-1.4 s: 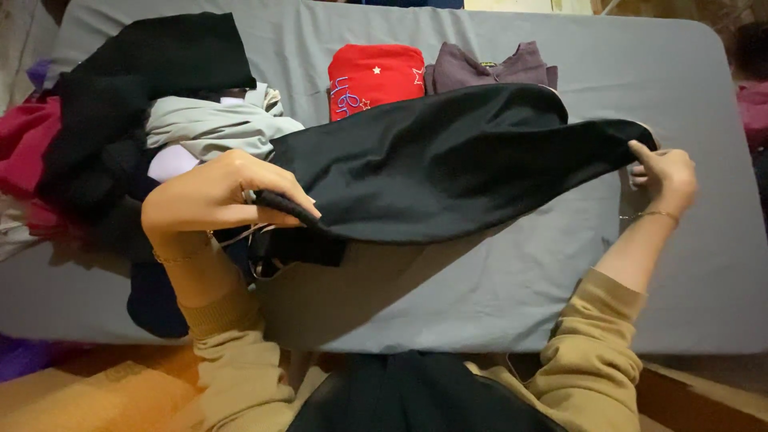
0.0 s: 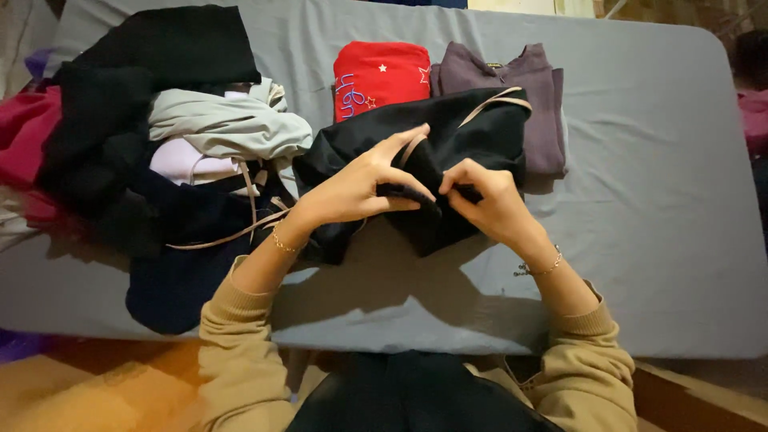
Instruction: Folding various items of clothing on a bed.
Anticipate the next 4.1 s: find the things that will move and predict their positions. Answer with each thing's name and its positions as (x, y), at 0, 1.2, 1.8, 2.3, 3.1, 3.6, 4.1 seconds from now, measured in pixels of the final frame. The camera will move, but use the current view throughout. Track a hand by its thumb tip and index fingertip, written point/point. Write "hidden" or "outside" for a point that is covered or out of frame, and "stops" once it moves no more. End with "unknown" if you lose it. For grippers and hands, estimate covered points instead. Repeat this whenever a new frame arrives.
black top with beige trim and straps: (420, 162) (363, 151) (387, 160) (403, 20) (429, 195) (432, 201) (423, 193)
left hand: (413, 213)/(429, 200) (239, 88)/(240, 53) (239, 73)/(236, 84) (159, 24)/(166, 29) (347, 303)/(346, 294) (392, 265)/(393, 257) (398, 272)/(396, 262)
right hand: (451, 190)/(451, 182) (516, 169)/(521, 174) (568, 133)/(556, 107) (666, 45)/(682, 30) (564, 292)/(568, 283) (471, 147)/(471, 124) (389, 57)/(406, 49)

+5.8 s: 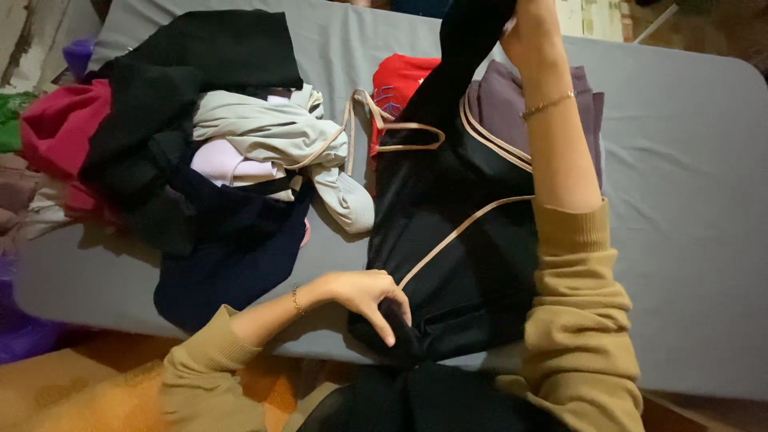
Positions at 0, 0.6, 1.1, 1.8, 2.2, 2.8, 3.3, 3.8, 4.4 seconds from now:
black top with beige trim and straps: (456, 216) (455, 234) (456, 229) (458, 222) (456, 219) (457, 219) (458, 219) (463, 220) (444, 224)
left hand: (389, 343)/(404, 325) (385, 335)/(399, 320) (392, 298)/(414, 289) (403, 264)/(396, 201) (399, 260)/(408, 226) (401, 260)/(408, 233) (401, 257)/(407, 232) (385, 279)/(397, 266) (345, 296)/(357, 271)
right hand: outside (435, 253)/(429, 244) (427, 251)/(431, 241) (438, 251)/(424, 246) (434, 248)/(430, 246) (432, 251)/(428, 246) (434, 249)/(429, 245) (476, 289)/(469, 248) (534, 332)/(536, 304)

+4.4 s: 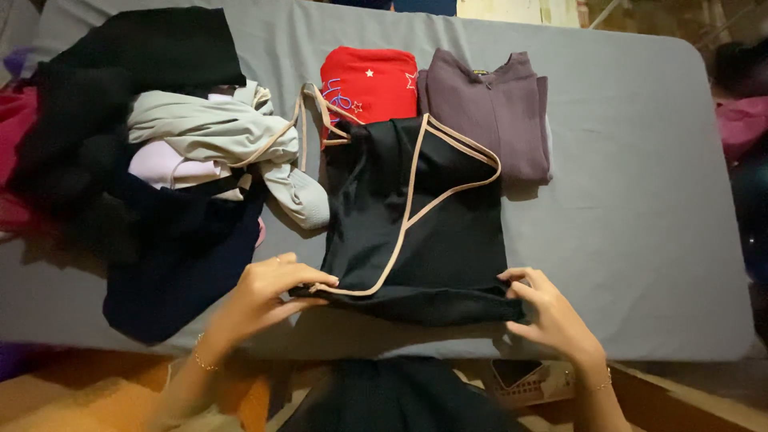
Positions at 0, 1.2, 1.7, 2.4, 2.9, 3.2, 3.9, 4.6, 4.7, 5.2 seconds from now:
black top with beige trim and straps: (415, 224) (420, 232) (419, 237) (408, 293) (404, 219) (404, 220) (402, 218) (409, 259) stops
left hand: (321, 304)/(330, 278) (311, 334)/(324, 313) (308, 336)/(327, 318) (283, 375)/(269, 355) (312, 181)/(308, 170) (333, 202)/(316, 166) (332, 215)/(326, 185) (321, 253)/(327, 238) (324, 236)/(327, 223) (331, 213)/(331, 179)
right hand: (511, 322)/(510, 295) (497, 340)/(502, 245) (498, 317)/(504, 281) (532, 376)/(542, 359) (502, 204)/(508, 194) (483, 221)/(494, 210) (485, 236)/(483, 236) (508, 260)/(497, 242) (501, 252)/(491, 232) (442, 279)/(439, 217)

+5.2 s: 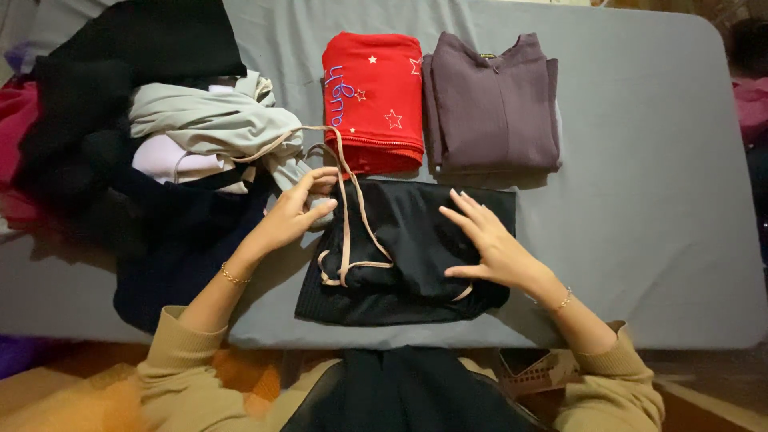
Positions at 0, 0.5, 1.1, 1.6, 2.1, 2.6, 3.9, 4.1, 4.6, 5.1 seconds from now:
left hand: (333, 206)/(333, 171) (349, 217)/(350, 170) (331, 204)/(327, 161) (266, 178)/(250, 137) (319, 220)/(318, 212) (317, 227)/(308, 217) (258, 170)/(252, 160) (254, 168)/(245, 162) (292, 225)/(309, 204) (425, 266)/(436, 261)
right hand: (447, 271)/(444, 209) (438, 282)/(433, 215) (439, 282)/(433, 215) (438, 282)/(433, 214) (438, 283)/(432, 215) (439, 283)/(433, 214) (425, 263)/(422, 213) stops

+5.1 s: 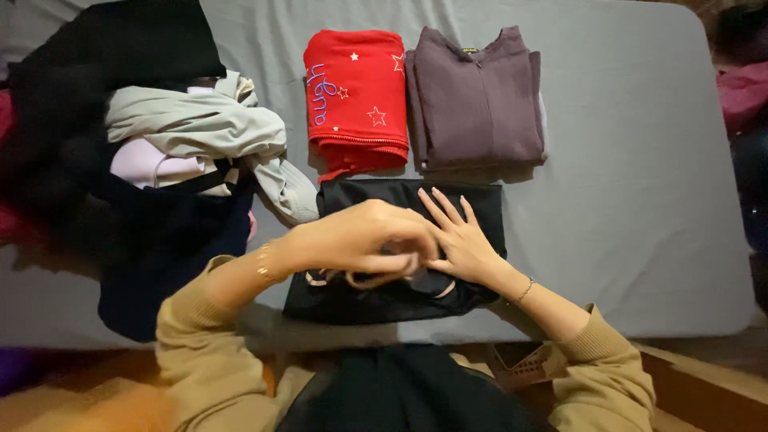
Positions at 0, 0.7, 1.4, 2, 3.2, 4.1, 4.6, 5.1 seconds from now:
left hand: (412, 262)/(422, 257) (413, 295)/(432, 243) (401, 299)/(423, 255) (401, 299)/(422, 256) (376, 323)/(394, 284) (374, 307)/(372, 292) (373, 306)/(368, 294) (373, 295)/(373, 286)
right hand: (419, 258)/(411, 210) (416, 258)/(407, 211) (459, 230)/(459, 229) (445, 279)/(420, 228) (439, 316)/(439, 290) (439, 333)/(433, 311) (439, 316)/(431, 301) (443, 283)/(437, 269)

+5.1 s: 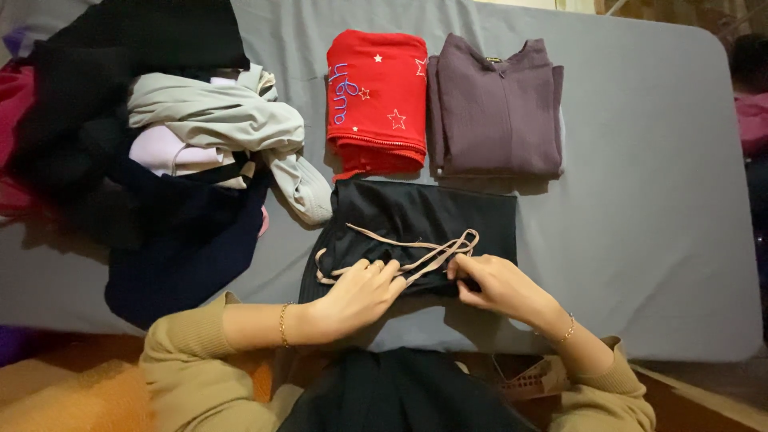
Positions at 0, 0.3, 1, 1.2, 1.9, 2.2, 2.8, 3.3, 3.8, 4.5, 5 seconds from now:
black top with beige trim and straps: (413, 242) (413, 248) (418, 245) (428, 267) (423, 239) (419, 242) (429, 215) (422, 219) stops
left hand: (388, 295)/(388, 286) (379, 291)/(378, 283) (368, 287)/(371, 278) (367, 310)/(373, 294) (371, 215)/(354, 203) (364, 243)/(356, 209) (353, 276)/(354, 264) (359, 286)/(366, 264) (389, 225)/(387, 207) (383, 206)/(399, 191) (362, 211)/(363, 200)
right hand: (460, 289)/(456, 275) (453, 304)/(457, 278) (483, 309)/(480, 294) (508, 313)/(492, 302) (511, 216)/(524, 210) (502, 218)/(522, 208) (550, 230)/(531, 219) (496, 255)/(511, 236) (493, 240)/(498, 225) (521, 206)/(524, 197) (533, 221)/(541, 213)

